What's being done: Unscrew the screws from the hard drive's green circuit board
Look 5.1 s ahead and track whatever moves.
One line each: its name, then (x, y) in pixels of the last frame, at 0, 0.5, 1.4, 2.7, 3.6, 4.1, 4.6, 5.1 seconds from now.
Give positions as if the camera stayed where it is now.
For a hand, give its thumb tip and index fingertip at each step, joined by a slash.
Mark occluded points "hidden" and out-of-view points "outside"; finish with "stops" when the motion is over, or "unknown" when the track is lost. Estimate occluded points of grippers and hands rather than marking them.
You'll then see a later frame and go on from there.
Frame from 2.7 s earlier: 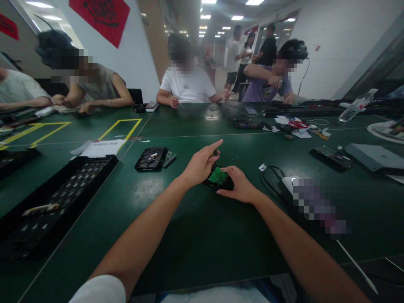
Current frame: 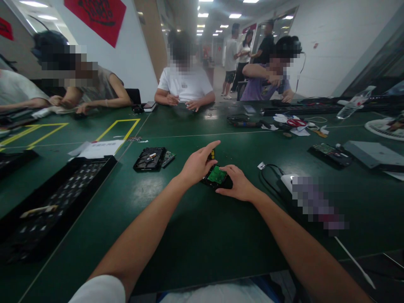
left hand: (214, 161)/(220, 141) (215, 162)/(220, 141) (215, 157)/(218, 138) (216, 150)/(219, 148) (215, 148)/(217, 149) (210, 147)/(216, 149) (215, 150)/(216, 150) (211, 147)/(216, 150)

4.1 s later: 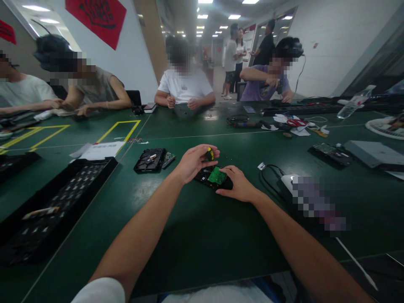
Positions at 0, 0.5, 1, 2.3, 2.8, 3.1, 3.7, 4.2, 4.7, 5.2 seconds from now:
left hand: (209, 147)/(216, 148) (215, 149)/(215, 150) (211, 146)/(215, 150) (217, 151)/(215, 150) (217, 149)/(220, 154) (215, 149)/(220, 153) (214, 152)/(219, 156) (216, 154)/(218, 160) (216, 154)/(219, 159) (215, 151)/(218, 156)

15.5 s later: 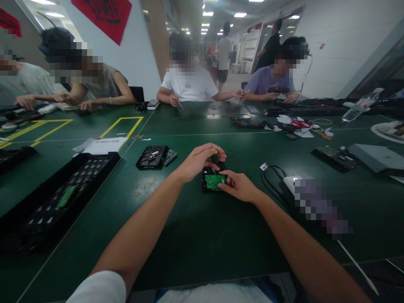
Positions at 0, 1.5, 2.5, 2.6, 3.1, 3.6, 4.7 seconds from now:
left hand: (219, 150)/(223, 155) (220, 151)/(225, 156) (223, 154)/(223, 155) (223, 154)/(224, 155) (222, 155)/(224, 156) (227, 158)/(222, 157) (222, 150)/(222, 156)

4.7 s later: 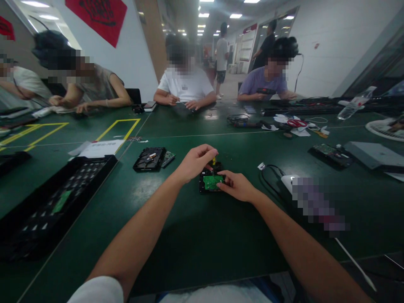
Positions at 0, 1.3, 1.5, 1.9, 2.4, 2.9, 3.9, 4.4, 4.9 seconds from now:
right hand: (219, 185)/(217, 175) (226, 175)/(223, 176) (225, 175)/(222, 177) (225, 175)/(222, 176) (226, 174)/(222, 176) (221, 181)/(221, 177) stops

